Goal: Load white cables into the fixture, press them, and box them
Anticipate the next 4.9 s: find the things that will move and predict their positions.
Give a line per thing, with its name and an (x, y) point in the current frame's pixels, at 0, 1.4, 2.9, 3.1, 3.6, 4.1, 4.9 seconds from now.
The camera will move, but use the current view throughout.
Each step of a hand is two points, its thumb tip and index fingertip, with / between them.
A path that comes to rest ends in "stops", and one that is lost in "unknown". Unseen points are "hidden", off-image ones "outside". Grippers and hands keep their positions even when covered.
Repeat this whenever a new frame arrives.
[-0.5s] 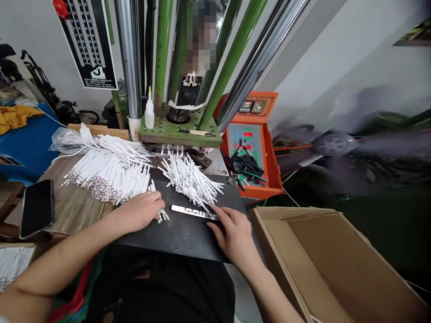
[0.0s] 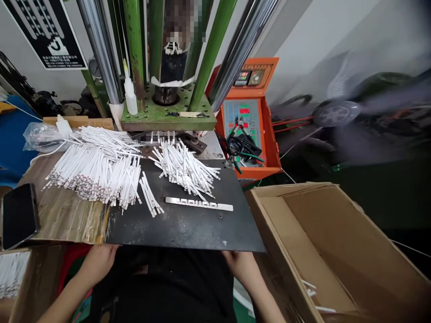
slotted metal fixture bar: (199, 204) (199, 204) (184, 223) (184, 223) (171, 230) stops
set of four white cables: (150, 195) (147, 199) (190, 238) (190, 237) (181, 243) stops
small bunch of white cables: hidden hidden hidden hidden (131, 178) (149, 180) (147, 182)
left hand: (116, 242)/(122, 247) (131, 206)/(137, 205) (165, 227)/(171, 229) (167, 230)/(171, 233) (120, 207)/(136, 199) (144, 216)/(158, 196) (145, 211)/(150, 187)
right hand: (218, 240)/(216, 244) (160, 203)/(160, 199) (209, 231)/(195, 227) (203, 228)/(197, 219) (176, 208)/(175, 208) (167, 196)/(163, 191) (154, 213)/(144, 183)

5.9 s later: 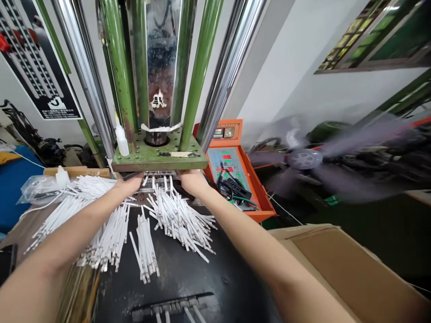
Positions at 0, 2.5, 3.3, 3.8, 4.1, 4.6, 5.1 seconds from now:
slotted metal fixture bar: (173, 307) (157, 176) (156, 185) (156, 185) hidden hidden hidden
slotted metal fixture bar: (159, 175) (213, 283) (213, 283) (213, 283) (213, 283) (208, 295) outside
set of four white cables: (179, 316) (158, 186) (156, 185) (156, 185) hidden hidden hidden
left hand: (150, 175)/(151, 174) (144, 187)/(155, 173) unknown
right hand: (180, 175)/(175, 174) (168, 180)/(158, 173) (227, 322)/outside (224, 321)/(222, 315) outside (232, 307)/(227, 291) unknown

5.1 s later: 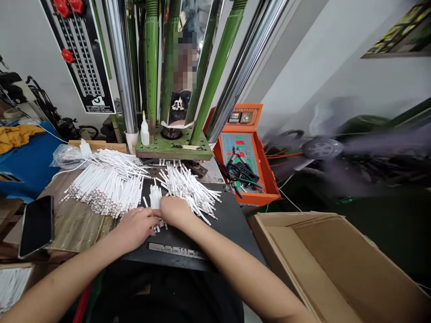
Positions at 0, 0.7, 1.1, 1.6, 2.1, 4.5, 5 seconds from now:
slotted metal fixture bar: hidden hidden hidden hidden hidden (168, 157) (198, 199)
slotted metal fixture bar: (178, 251) (178, 251) (178, 251) (189, 246) stops
set of four white cables: hidden hidden hidden hidden hidden (168, 157) (191, 196)
set of four white cables: hidden (173, 208) (193, 238) (189, 265) (193, 218) hidden (190, 263)
left hand: (153, 227)/(156, 227) (146, 225)/(149, 216) (176, 247)/(178, 248) (172, 248)/(179, 249) (191, 226)/(198, 210) (153, 138)/(155, 144) (176, 198)/(179, 195)

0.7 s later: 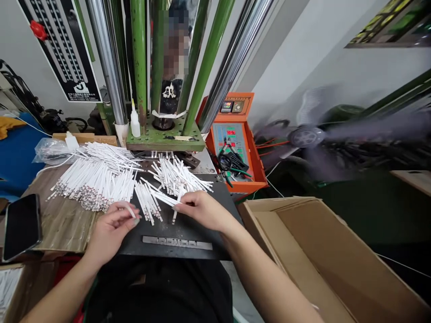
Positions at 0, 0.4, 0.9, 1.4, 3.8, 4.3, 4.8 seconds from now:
slotted metal fixture bar: hidden hidden hidden hidden (160, 150) (190, 191) (199, 222)
set of four white cables: hidden hidden hidden hidden (160, 150) (183, 189) hidden
set of four white cables: (165, 201) (186, 229) (182, 256) (185, 210) hidden (183, 254) (183, 254)
left hand: (138, 220)/(141, 211) (169, 240)/(171, 240) (165, 241)/(172, 241) (184, 218)/(190, 202) (143, 130)/(146, 136) (168, 191)/(172, 188) (175, 217)/(175, 211)
right hand: (174, 207)/(188, 216) (197, 234)/(192, 239) (205, 249)/(194, 245) (183, 211)/(178, 212) (172, 131)/(170, 125) (189, 195)/(183, 184) (190, 173)/(195, 172)

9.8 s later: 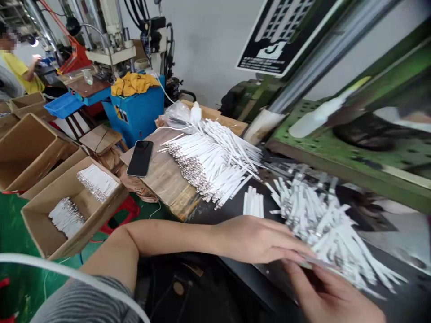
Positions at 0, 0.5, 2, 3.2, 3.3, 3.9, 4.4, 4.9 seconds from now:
slotted metal fixture bar: hidden (289, 262) (291, 263) (255, 250) stops
slotted metal fixture bar: hidden hidden (349, 162) (349, 162) (349, 162) (349, 162) (335, 143) (371, 149)
set of four white cables: hidden hidden (335, 157) (335, 157) (335, 157) (335, 157) (320, 149) (346, 156)
set of four white cables: hidden (319, 271) (306, 287) (264, 271) stops
left hand: (301, 256)/(313, 255) (285, 245)/(290, 252) (278, 247)/(270, 245) (233, 200)/(251, 198) (234, 195)/(247, 188) (247, 198)/(268, 193) unknown
right hand: (292, 264)/(291, 260) (330, 284)/(317, 280) (347, 299)/(332, 294) (291, 243)/(281, 225) (270, 232)/(272, 211) (319, 211)/(311, 194) (394, 123)/(406, 116) (430, 166)/(403, 158)

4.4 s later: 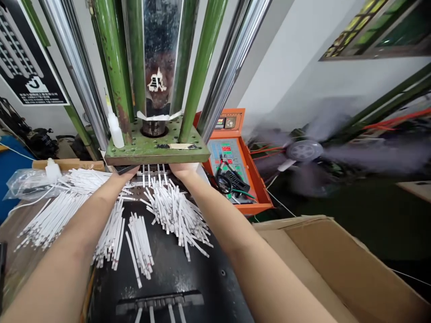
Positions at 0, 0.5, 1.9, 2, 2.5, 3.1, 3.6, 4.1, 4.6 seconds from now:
slotted metal fixture bar: (160, 301) (160, 301) (160, 301) (160, 301) (160, 301) (160, 301) (160, 301) (166, 310) (163, 308)
slotted metal fixture bar: (154, 171) (162, 174) (193, 271) (194, 271) (194, 270) (203, 273) stops
single white cable: hidden outside outside outside outside (145, 284) (152, 274) (154, 298) outside
white plastic molding runner: hidden hidden (181, 273) (182, 273) (188, 247) (197, 210) (202, 204) (216, 214) outside
right hand: (164, 152)/(166, 145) (182, 170)/(177, 168) (198, 279)/(191, 270) (196, 278)/(190, 272) (181, 265)/(183, 272) (198, 211)/(197, 205) (214, 204)/(209, 198) (231, 209)/(229, 205) (296, 283)/(289, 276)

